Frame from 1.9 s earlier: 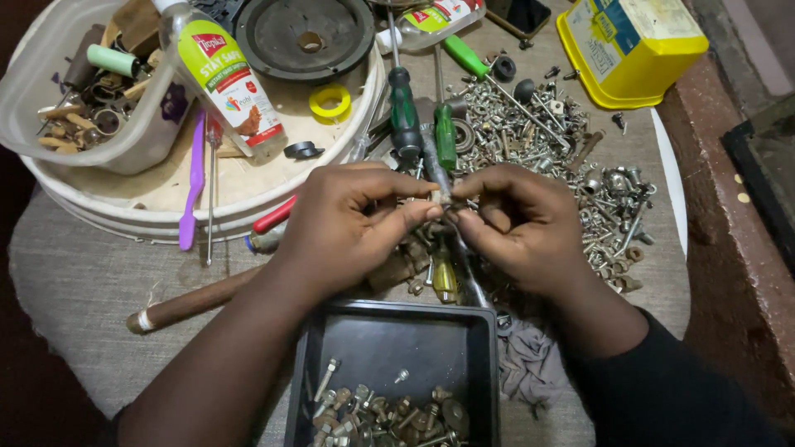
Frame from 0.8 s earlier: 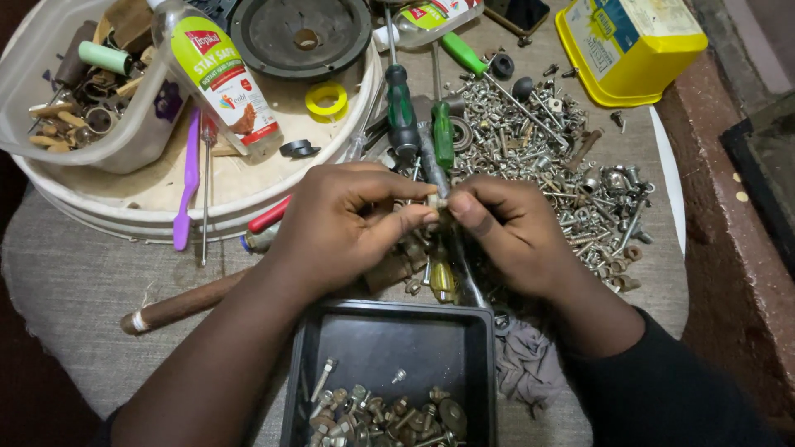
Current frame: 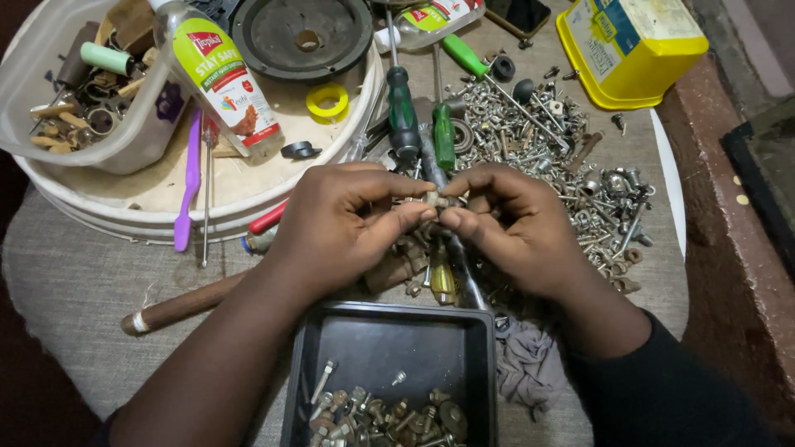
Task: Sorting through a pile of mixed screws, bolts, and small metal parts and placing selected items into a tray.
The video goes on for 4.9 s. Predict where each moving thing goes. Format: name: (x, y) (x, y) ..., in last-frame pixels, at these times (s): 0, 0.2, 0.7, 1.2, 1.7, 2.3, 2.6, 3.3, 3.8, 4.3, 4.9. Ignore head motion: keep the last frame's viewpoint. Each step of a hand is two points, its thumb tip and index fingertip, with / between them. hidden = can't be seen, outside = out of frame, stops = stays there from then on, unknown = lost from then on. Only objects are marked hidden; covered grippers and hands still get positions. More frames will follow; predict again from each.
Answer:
short rusty bolt: (446, 202) (443, 198) (443, 199) (450, 197) (451, 205) (452, 201) (454, 198) (446, 211) (446, 224) (443, 226) (499, 161)
left hand: (428, 209)/(431, 192) (428, 203)/(430, 185) (430, 208)/(430, 189) (428, 213)/(426, 199) (393, 234)/(388, 226) (401, 207)/(402, 203) (417, 198)/(412, 183) (401, 214)/(401, 207) (417, 204)/(425, 206) (420, 209)/(424, 212) (397, 236)/(394, 230)
right hand: (448, 216)/(446, 196) (444, 226)/(447, 178) (455, 205)/(441, 192) (454, 209)/(450, 192) (450, 217)/(453, 194) (453, 214)/(454, 189) (458, 212)/(460, 188) (446, 227)/(446, 203) (438, 233)/(445, 212) (439, 235)/(446, 215) (493, 176)/(497, 159)

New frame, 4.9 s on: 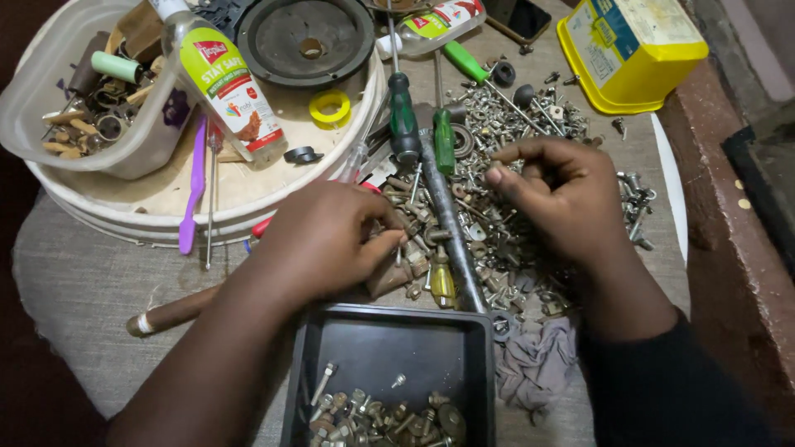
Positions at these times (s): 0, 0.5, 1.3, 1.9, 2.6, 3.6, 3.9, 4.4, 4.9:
short rusty bolt: (496, 165) (495, 155) (516, 150) (523, 149) (572, 158) (525, 141) (514, 137) (516, 129) (500, 141)
left hand: (395, 239)/(393, 234) (367, 249)/(361, 231) (384, 199)/(421, 195) (395, 209)/(432, 199) (396, 209)/(434, 205) (393, 209)/(432, 203) (396, 211)/(432, 204) (409, 210)/(437, 204) (403, 217)/(435, 193)
right hand: (490, 180)/(493, 164) (489, 166)/(496, 161) (508, 157)/(518, 158) (520, 157)/(522, 151) (566, 163)/(574, 169) (525, 132)/(514, 120) (519, 129)/(516, 127) (521, 127)/(519, 126) (504, 138)/(502, 139)

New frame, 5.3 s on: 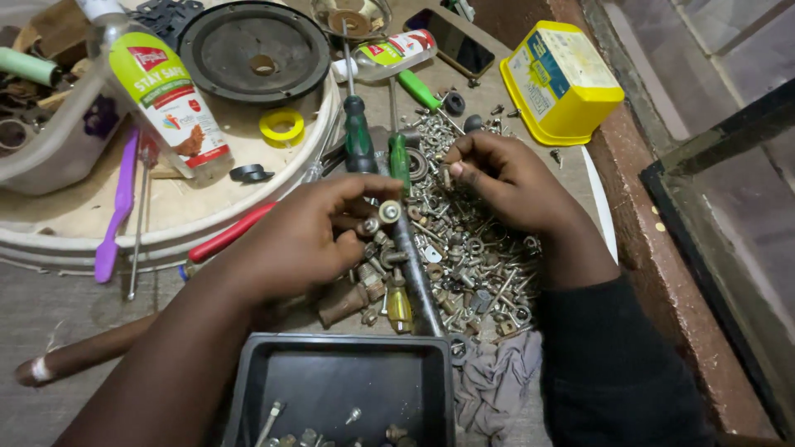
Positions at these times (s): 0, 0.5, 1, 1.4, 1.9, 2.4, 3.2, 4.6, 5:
short rusty bolt: (447, 175) (420, 195) (392, 203) (390, 206) (393, 213) (391, 214) (385, 213) (397, 220) (399, 221)
left hand: (353, 242)/(405, 189) (357, 214)/(397, 181) (391, 216)/(396, 189) (396, 220)/(389, 208) (393, 231)/(385, 207) (392, 223)/(387, 202) (376, 210)/(385, 186) (386, 218)/(396, 191) (389, 220)/(397, 194)
right hand: (454, 169)/(449, 169) (426, 193)/(418, 189) (413, 199)/(400, 202) (519, 187)/(493, 167) (601, 163)/(599, 158) (607, 193)/(607, 188) (606, 202)/(602, 204) (590, 208)/(588, 203) (583, 208)/(574, 193)

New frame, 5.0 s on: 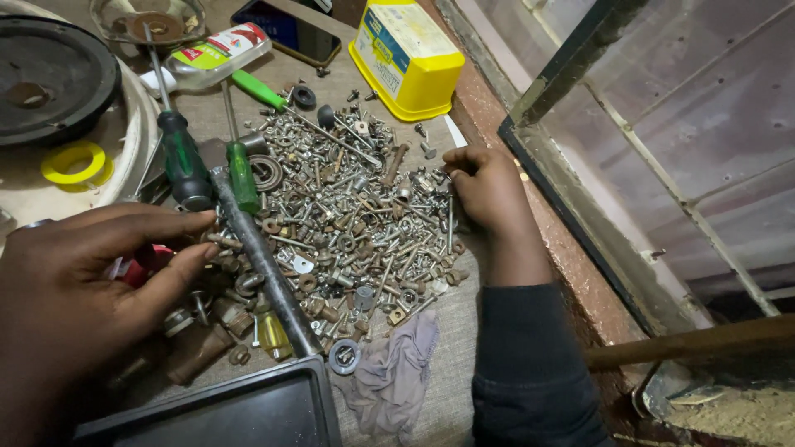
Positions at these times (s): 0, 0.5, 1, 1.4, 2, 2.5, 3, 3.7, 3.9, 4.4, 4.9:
short rusty bolt: (224, 241) (222, 240) (210, 219) (140, 208) (187, 219) (193, 222) (198, 221) (202, 225) (201, 224) (199, 221) (189, 220)
shiny flanged nut: hidden (433, 174) (345, 110) (230, 196) (230, 212) (224, 215) (231, 215) (230, 221) (228, 220) (223, 217) (218, 215)
left hand: (212, 243)/(211, 213) (223, 263)/(215, 231) (212, 240)/(199, 212) (144, 198)/(131, 193) (202, 228)/(219, 204) (197, 232)/(212, 201) (194, 235)/(213, 206) (196, 238)/(215, 210) (198, 234)/(212, 212) (196, 233)/(212, 209) (183, 232)/(204, 200)
right hand: (454, 174)/(443, 161) (437, 180)/(431, 163) (361, 125)/(358, 98) (236, 222)/(244, 183) (226, 232)/(246, 203) (244, 189)/(238, 208) (247, 235)/(250, 199) (235, 207)/(243, 240) (234, 235)/(240, 191) (233, 203)/(234, 213) (227, 233)/(232, 194)

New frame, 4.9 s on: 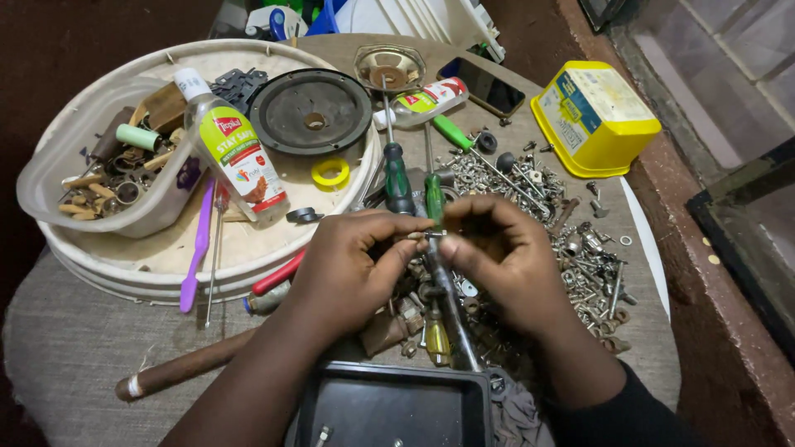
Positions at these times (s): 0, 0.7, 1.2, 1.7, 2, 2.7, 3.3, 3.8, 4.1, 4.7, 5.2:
short rusty bolt: (421, 235) (417, 235) (420, 232) (419, 233) (419, 232) (422, 249) (416, 247) (416, 246) (416, 246) (439, 243) (441, 221)
shiny flanged nut: (436, 235) (435, 236) (440, 236) (439, 235) (436, 235) hidden hidden hidden hidden (426, 243) (424, 221)
left hand: (414, 243)/(436, 222) (423, 244)/(434, 227) (419, 243)/(429, 226) (421, 243)/(430, 225) (419, 241)/(429, 223) (422, 260)/(437, 246) (412, 257)/(424, 248) (413, 260)/(426, 250) (413, 259)/(425, 248) (397, 249)/(424, 239) (424, 229)/(435, 220)
right hand: (442, 251)/(447, 221) (444, 243)/(451, 224) (455, 246)/(455, 200) (460, 244)/(450, 239) (445, 243)/(448, 229) (427, 256)/(428, 238) (431, 253)/(419, 239) (429, 252)/(425, 238) (421, 253)/(425, 241) (449, 246)/(450, 226) (457, 227)/(456, 208)

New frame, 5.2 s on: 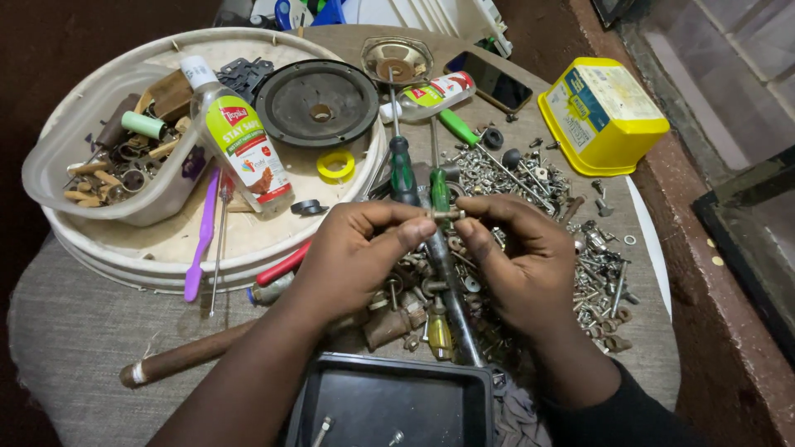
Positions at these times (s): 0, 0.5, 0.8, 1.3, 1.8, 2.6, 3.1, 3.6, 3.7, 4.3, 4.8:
short rusty bolt: (448, 215) (445, 221) (448, 219) (448, 228) (445, 230) (450, 228) (446, 232) (449, 236) (453, 231) (442, 232) (445, 234)
shiny flanged nut: (431, 215) (434, 221) (432, 219) (436, 227) (435, 229) (434, 226) (437, 231) stops
left hand: (431, 223)/(442, 214) (435, 218)/(446, 209) (432, 220)/(438, 205) (440, 230)/(443, 210) (441, 235)/(445, 210) (437, 230)/(441, 212) (440, 239)/(445, 217) (442, 242)/(450, 222) (437, 234)/(444, 213) (438, 236)/(445, 214) (438, 243)/(447, 224)
right hand: (465, 222)/(464, 203) (461, 216)/(457, 221) (461, 228)/(465, 208) (463, 231)/(465, 218) (463, 225)/(456, 236) (456, 238)/(460, 221) (463, 225)/(454, 245) (462, 225)/(455, 265) (447, 239)/(458, 206) (459, 225)/(447, 249) (466, 224)/(451, 254)

